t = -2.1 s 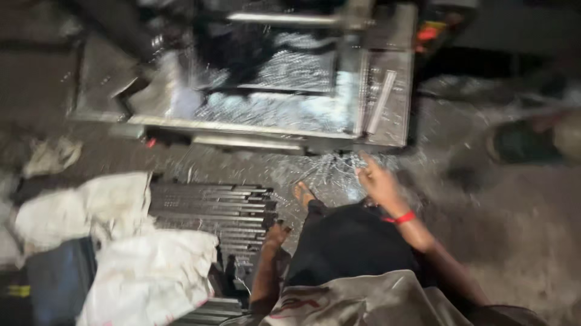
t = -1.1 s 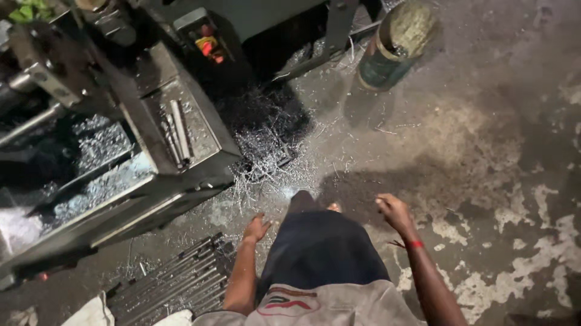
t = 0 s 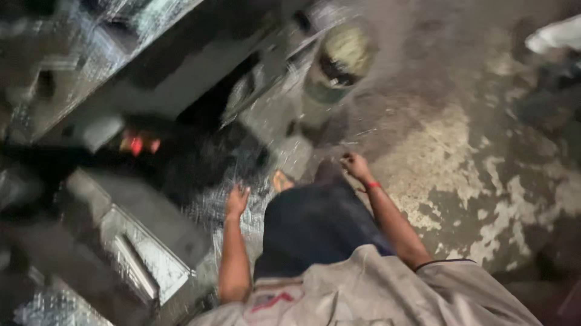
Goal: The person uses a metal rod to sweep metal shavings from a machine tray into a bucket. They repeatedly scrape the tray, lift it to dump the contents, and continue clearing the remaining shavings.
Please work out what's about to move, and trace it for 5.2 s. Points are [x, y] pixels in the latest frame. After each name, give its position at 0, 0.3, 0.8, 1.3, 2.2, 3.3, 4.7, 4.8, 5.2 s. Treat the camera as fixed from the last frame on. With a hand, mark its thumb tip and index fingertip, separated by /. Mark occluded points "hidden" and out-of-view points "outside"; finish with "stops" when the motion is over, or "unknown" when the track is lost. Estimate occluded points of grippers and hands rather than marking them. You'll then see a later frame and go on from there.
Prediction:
long hooked metal rod: hidden hidden hidden hidden hidden [251, 97] outside outside outside
left hand: [253, 181]/[242, 173] [251, 210]/[239, 208] [252, 230]/[240, 237] [133, 298]/[128, 307] [114, 299]/[102, 310] [259, 144]/[249, 126] [238, 109]/[224, 114] [243, 115]/[228, 121] [254, 126]/[244, 128]
right hand: [335, 155]/[337, 151] [338, 164]/[339, 158] [312, 124]/[314, 125] [318, 151]/[320, 154] [320, 152]/[323, 148] [290, 125]/[285, 121] outside outside outside

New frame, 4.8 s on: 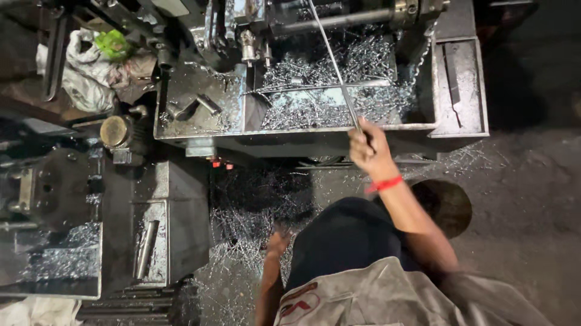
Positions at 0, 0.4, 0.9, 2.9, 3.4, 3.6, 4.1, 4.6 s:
long hooked metal rod: [336, 68] [464, 187] [466, 241] hidden hidden hidden [370, 175] hidden
stepped cylindrical steel pieces: hidden hidden hidden [283, 195] [268, 216] [272, 215] [268, 177] [261, 204]
left hand: [297, 226]/[285, 217] [301, 236]/[295, 228] [322, 217]/[315, 206] [271, 181]/[280, 184] [256, 205]/[263, 207] [260, 203]/[269, 203] [243, 168]/[263, 163] [245, 192]/[255, 196]
right hand: [366, 116]/[365, 124] [489, 226]/[486, 224] [478, 267]/[484, 264] unknown

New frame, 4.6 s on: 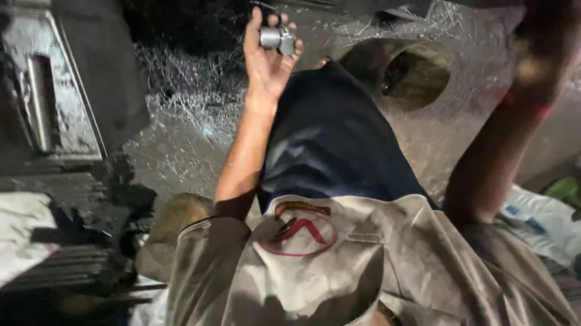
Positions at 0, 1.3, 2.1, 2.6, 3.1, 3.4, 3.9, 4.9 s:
long hooked metal rod: hidden outside outside outside outside outside outside [535, 12]
stepped cylindrical steel pieces: [277, 39] [232, 90] [247, 83] [232, 101] [241, 81] [246, 82] [241, 89] [368, 91]
small steel pin: hidden hidden hidden outside outside outside outside [549, 89]
left hand: [250, 11]/[268, 23] [203, 81]/[224, 79] [223, 68]/[241, 74] [208, 89]/[225, 92] [218, 64]/[234, 69] [222, 66]/[239, 72] [220, 73]/[236, 78] [370, 70]/[374, 74]
right hand: [541, 9]/[535, 8] outside unknown

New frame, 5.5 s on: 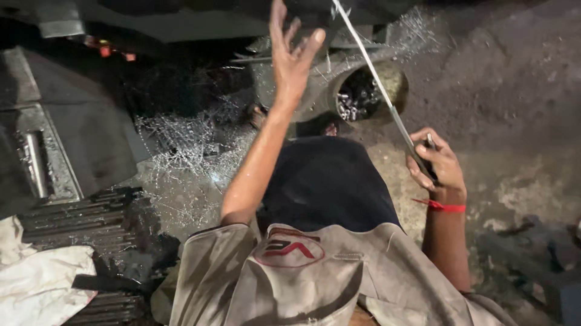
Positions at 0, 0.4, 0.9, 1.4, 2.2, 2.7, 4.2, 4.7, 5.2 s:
long hooked metal rod: [377, 80] [368, 66] [352, 9] [339, 6] outside outside outside outside outside
round steel bushing: hidden outside [235, 30] [212, 36] [193, 59] hidden hidden hidden hidden
small steel pin: [429, 140] [437, 134] [386, 73] [374, 90] [361, 86] [353, 81] outside outside outside
left hand: [319, 41]/[281, 11] [252, 14]/outside [247, 46]/[217, 8] [230, 53]/[183, 20] [207, 80]/[187, 55] outside [199, 134]/[195, 129] [194, 129]/[187, 130] [202, 125]/[201, 123]
right hand: [422, 145]/[414, 139] [424, 140]/[419, 131] [372, 75]/[377, 64] [356, 89]/[363, 81] [347, 81]/[348, 78] [336, 77]/[340, 76] outside outside outside

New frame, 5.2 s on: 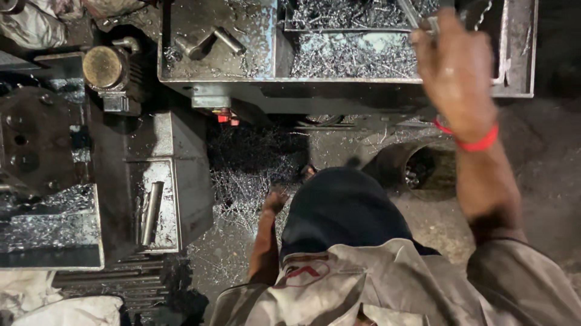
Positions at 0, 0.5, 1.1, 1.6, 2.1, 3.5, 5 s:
long hooked metal rod: [409, 13] [355, 101] [469, 84] [561, 70] [502, 110] [459, 143] [425, 239]
small steel pin: [434, 24] [402, 122] [462, 92] outside [536, 151] hidden [448, 271]
left hand: [296, 190]/[293, 188] [292, 189]/[278, 179] [291, 193]/[284, 188] [297, 209]/[289, 204] [288, 185]/[282, 184] [309, 241]/[302, 232] [308, 275]/[303, 267]
right hand: [414, 32]/[430, 26] [390, 131]/[396, 124] [462, 103]/[475, 96] outside [521, 153]/[525, 156] [455, 171]/[449, 172] [434, 268]/[436, 270]

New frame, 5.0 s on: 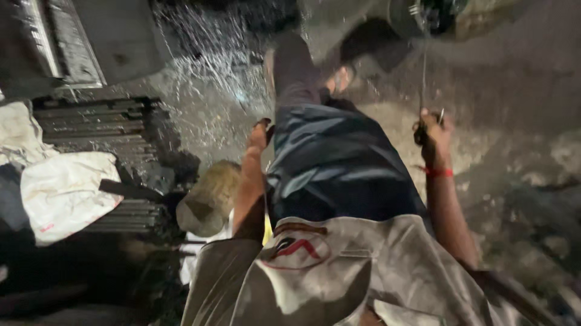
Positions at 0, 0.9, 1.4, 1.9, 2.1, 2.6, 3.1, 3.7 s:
long hooked metal rod: [424, 77] [394, 97] [397, 90] [403, 156] [401, 128] [373, 63] [403, 31] outside
small steel pin: [441, 116] [409, 117] [410, 112] [403, 105] [400, 102] [393, 95] [434, 63] outside
left hand: [275, 120]/[272, 113] [264, 126]/[262, 122] [261, 153]/[262, 146] [248, 153]/[252, 143] [257, 141]/[260, 131] [263, 104]/[264, 99] [276, 80]/[272, 74] [251, 28]/[246, 22]
right hand: [425, 112]/[427, 115] [397, 113]/[399, 109] [400, 107]/[404, 102] [402, 160]/[403, 163] [402, 138]/[401, 141] [383, 94]/[384, 94] [419, 62]/[415, 61] outside

